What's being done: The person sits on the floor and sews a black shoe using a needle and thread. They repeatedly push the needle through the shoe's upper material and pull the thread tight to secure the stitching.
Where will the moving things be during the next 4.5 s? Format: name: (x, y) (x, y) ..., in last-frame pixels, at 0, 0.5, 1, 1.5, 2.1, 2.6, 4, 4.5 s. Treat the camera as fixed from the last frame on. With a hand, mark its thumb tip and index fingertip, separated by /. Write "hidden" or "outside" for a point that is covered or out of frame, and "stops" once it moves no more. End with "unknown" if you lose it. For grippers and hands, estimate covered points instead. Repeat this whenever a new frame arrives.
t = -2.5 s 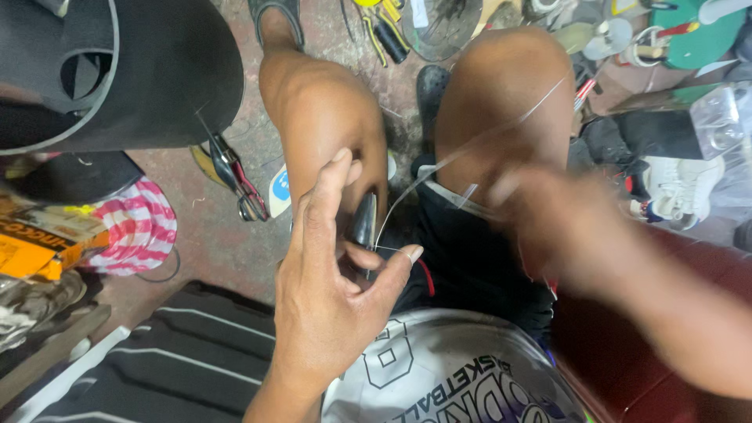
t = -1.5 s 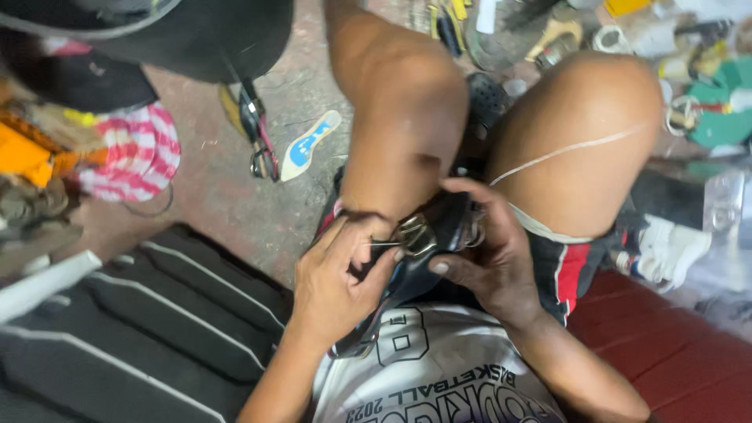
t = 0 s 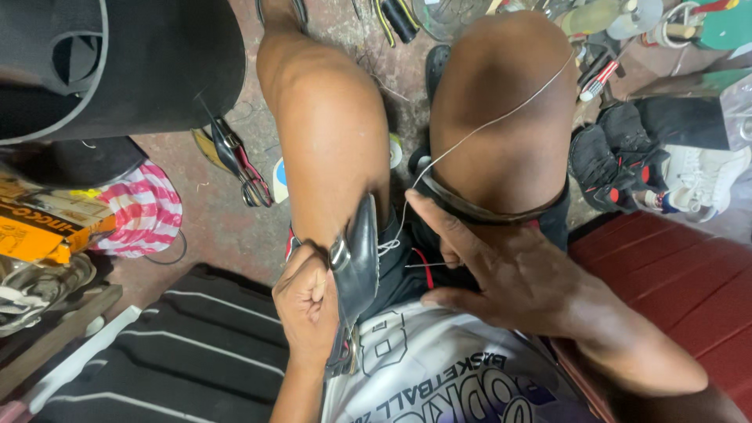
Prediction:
black pointed shoe with buckle: (355, 280) (351, 279) (361, 278) (373, 277) (390, 272) (372, 275) (379, 284) (384, 283)
wooden-handled stitching awl needle: (444, 263) (434, 236) (464, 209) (451, 206) (438, 203) hidden (417, 249) (427, 250)
white sewing thread: (429, 167) (446, 187) (477, 172) (454, 180) (478, 142) (462, 144) (469, 188) (469, 188)
left hand: (331, 268)/(309, 292) (318, 276)/(304, 292) (346, 265)/(328, 273) (369, 271)/(343, 289) (392, 324)/(371, 279) (384, 303)/(377, 278) (361, 311)/(388, 259) (365, 312)/(391, 260)
right hand: (422, 307)/(415, 189) (396, 268)/(407, 237) (434, 234)/(450, 241) (364, 258)/(400, 260) (407, 208)/(415, 217) (420, 211)/(416, 225) (455, 268)/(426, 238) (478, 270)/(437, 237)

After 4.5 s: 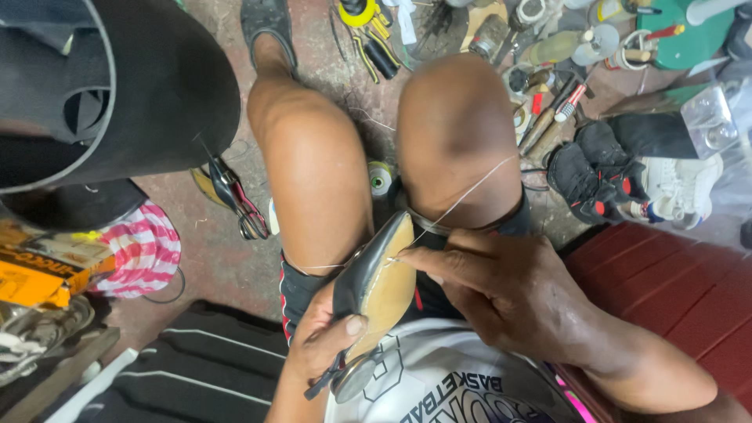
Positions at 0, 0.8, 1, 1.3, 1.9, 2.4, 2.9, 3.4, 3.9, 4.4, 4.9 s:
black pointed shoe with buckle: (374, 296) (378, 295) (378, 296) (379, 287) (407, 267) (408, 266) (407, 271) (407, 266) (410, 263) (413, 274) (419, 274)
wooden-handled stitching awl needle: (405, 261) (419, 257) (418, 258) (420, 248) (450, 232) (444, 234) (467, 234) (490, 235) (477, 231) (488, 233) (494, 227)
white sewing thread: (452, 208) (452, 208) (452, 208) (452, 208) (452, 208) (452, 208) (317, 274) (323, 256) (311, 271) (305, 275) (313, 274)
left hand: (356, 324)/(380, 274) (365, 323)/(385, 281) (365, 322)/(387, 280) (384, 313)/(391, 280) (421, 294)/(409, 263) (422, 293)/(409, 247) (388, 322)/(385, 293) (379, 280)/(361, 233) (370, 266)/(388, 273) (402, 264)/(410, 271) (401, 264)/(413, 263)
right hand: (454, 277)/(413, 248) (471, 279)/(426, 245) (474, 287)/(427, 243) (474, 278)/(432, 235) (482, 246)/(454, 232) (474, 234)/(446, 225) (466, 243)/(462, 237) (473, 240)/(463, 228) (470, 241)/(454, 231) (473, 245)/(452, 238) (476, 240)/(471, 245)

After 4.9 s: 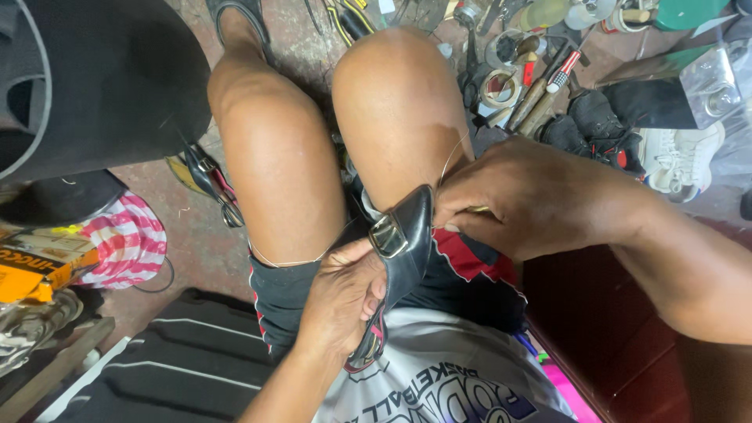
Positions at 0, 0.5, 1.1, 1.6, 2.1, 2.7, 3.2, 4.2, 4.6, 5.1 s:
black pointed shoe with buckle: (399, 261) (400, 257) (392, 257) (393, 263) (391, 260) (394, 250) (393, 236) (391, 245) (402, 239) (400, 244)
wooden-handled stitching awl needle: (472, 210) hidden hidden hidden (439, 211) (436, 220) (470, 233) (493, 222) (498, 227) (479, 205)
white sewing thread: (300, 262) (301, 261) (284, 265) (298, 264) (302, 266) (306, 253) (311, 237) (442, 219) (465, 215) (455, 223)
left hand: (384, 249)/(397, 248) (387, 249)/(399, 245) (385, 239)/(397, 247) (381, 248)/(391, 249) (375, 246)/(385, 243) (364, 247)/(352, 208) (414, 218)/(420, 186) (409, 240)/(404, 196) (432, 251)/(437, 205) (401, 234)/(404, 208)
right hand: (452, 224)/(449, 230) (455, 221)/(467, 223) (437, 218)/(441, 222) (441, 234)/(443, 220) (428, 232)/(488, 215) (466, 224)/(453, 213) (452, 223)/(434, 251) (506, 233)/(480, 224) (504, 239)/(480, 225) (461, 224)/(458, 226)

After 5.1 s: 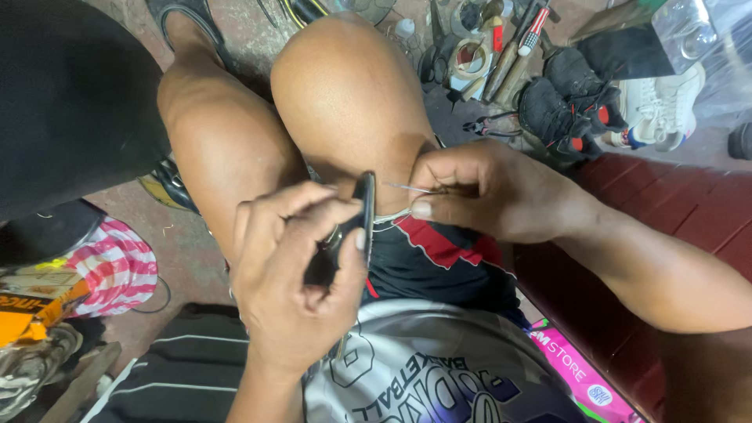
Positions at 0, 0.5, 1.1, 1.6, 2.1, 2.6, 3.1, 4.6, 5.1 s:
black pointed shoe with buckle: (348, 244) (354, 224) (345, 263) (339, 271) (342, 277) (349, 251) (350, 234) (332, 265) (340, 265)
wooden-handled stitching awl needle: (432, 190) (409, 179) (410, 214) (417, 218) (425, 208) (407, 199) hidden (387, 218) (374, 208)
white sewing thread: (394, 217) (397, 217) (365, 231) (365, 222) (367, 228) (376, 232) (381, 218) (264, 238) (278, 225)
left hand: (350, 234)/(345, 208) (388, 229)/(376, 222) (326, 239)/(299, 214) (327, 237)/(313, 193) (332, 226)/(330, 184) (395, 259)/(336, 137) (403, 257)/(331, 133) (302, 272)/(286, 248) (311, 261)/(317, 272)
right hand: (416, 214)/(416, 215) (409, 209)/(404, 219) (377, 253)/(391, 227) (386, 254)/(382, 208) (400, 243)/(404, 236) (376, 208)/(378, 193) (604, 108)/(597, 91) (352, 266)/(349, 158) (374, 284)/(378, 164)

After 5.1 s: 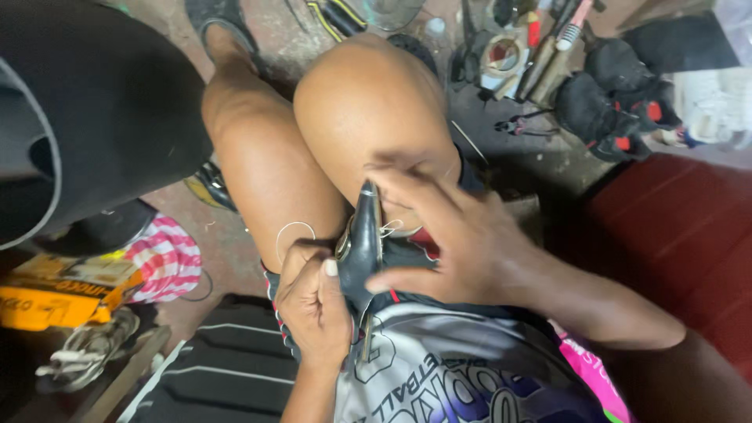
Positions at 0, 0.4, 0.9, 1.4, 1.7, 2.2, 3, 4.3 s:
black pointed shoe with buckle: (358, 266) (357, 259) (359, 260) (358, 267) (357, 266) (365, 263) (371, 276) (361, 283)
wooden-handled stitching awl needle: (391, 212) (382, 205) (384, 200) (353, 207) (347, 208) (350, 206) (429, 155) (568, 165)
white sewing thread: (300, 226) (308, 220) (300, 231) (304, 233) (294, 238) (302, 235) (297, 237) (280, 236)
left hand: (331, 261)/(336, 271) (327, 266)/(320, 288) (345, 261)/(334, 280) (269, 283)/(292, 289) (335, 265)/(331, 270) (357, 252)/(326, 280) (344, 274)/(332, 287) (335, 314)/(351, 246)
right hand: (388, 287)/(395, 169) (367, 276)/(385, 203) (373, 271)/(363, 176) (369, 272)/(346, 192) (357, 271)/(348, 195) (364, 265)/(355, 196) (407, 156)/(419, 189) (570, 145)/(546, 156)

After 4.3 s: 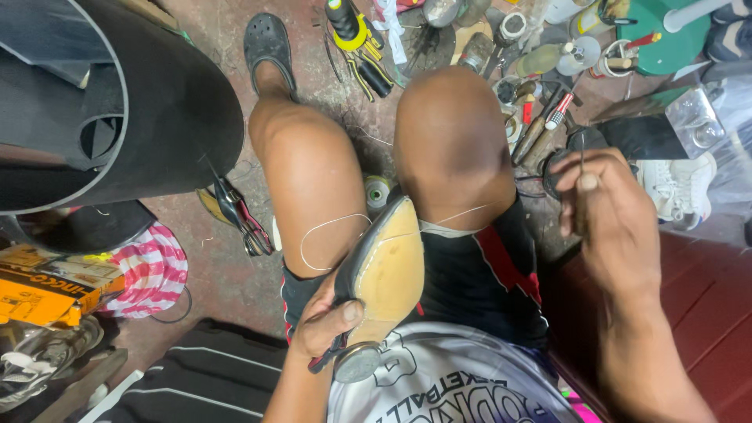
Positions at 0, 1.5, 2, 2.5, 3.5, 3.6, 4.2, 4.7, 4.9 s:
black pointed shoe with buckle: (380, 286) (399, 259) (413, 257) (413, 256) (413, 264) (412, 264) (418, 256) (428, 255) (427, 257)
wooden-handled stitching awl needle: (580, 194) (453, 218) (458, 210) (478, 215) (517, 225) (516, 225) (493, 222) (512, 225) (503, 216)
white sewing thread: (329, 222) (329, 222) (329, 222) (329, 222) (322, 253) (326, 242) (311, 259) (328, 264) (331, 259)
left hand: (355, 310)/(371, 252) (412, 292)/(412, 238) (425, 289)/(428, 230) (424, 287)/(424, 243) (174, 286)/(156, 284) (211, 279)/(176, 248) (361, 269)/(371, 258) (420, 269)/(434, 254) (423, 272)/(439, 256)
right hand: (585, 177)/(562, 186) (479, 227)/(451, 203) (490, 228)/(457, 212) (479, 237)/(451, 228) (490, 230)/(483, 219) (492, 230)/(482, 220) (492, 228)/(475, 218) (499, 232)/(473, 224) (495, 235)/(476, 227)

